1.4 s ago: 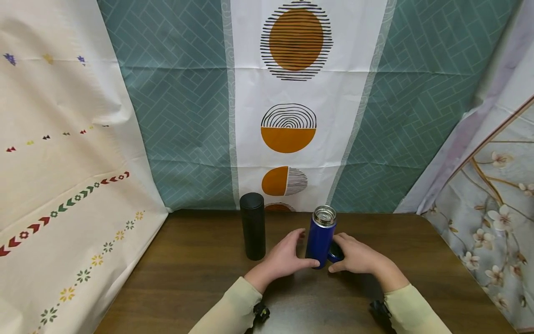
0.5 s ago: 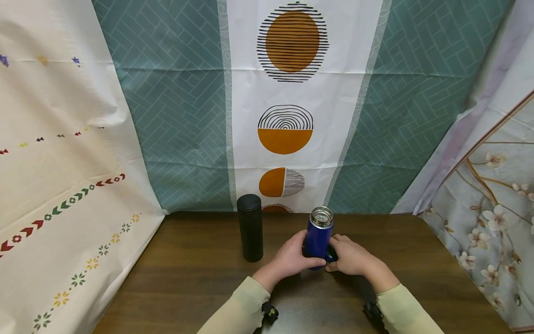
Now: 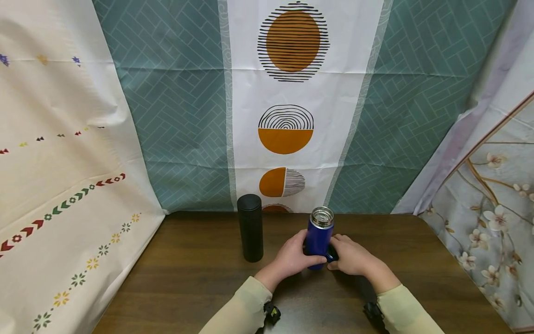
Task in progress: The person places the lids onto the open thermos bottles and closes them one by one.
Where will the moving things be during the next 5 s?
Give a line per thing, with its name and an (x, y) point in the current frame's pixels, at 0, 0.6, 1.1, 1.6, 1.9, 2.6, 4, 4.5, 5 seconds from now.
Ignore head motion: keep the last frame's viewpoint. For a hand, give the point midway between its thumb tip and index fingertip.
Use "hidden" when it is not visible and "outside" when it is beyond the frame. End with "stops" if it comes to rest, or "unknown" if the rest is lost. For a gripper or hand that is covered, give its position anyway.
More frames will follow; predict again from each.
blue thermos bottle: (318, 239) (319, 239) (314, 243) (310, 253) (305, 259) (293, 271) (291, 275) stops
blue thermos lid with black top: (332, 254) (332, 254) (332, 254) (332, 254) (332, 254) (318, 259) (318, 234) (311, 245) (305, 247)
left hand: (318, 244) (318, 245) (315, 250) (309, 260) (305, 268) (294, 282) stops
right hand: (322, 255) (324, 254) (323, 256) (319, 260) (318, 261) (306, 260) (307, 236) (299, 249) (292, 252)

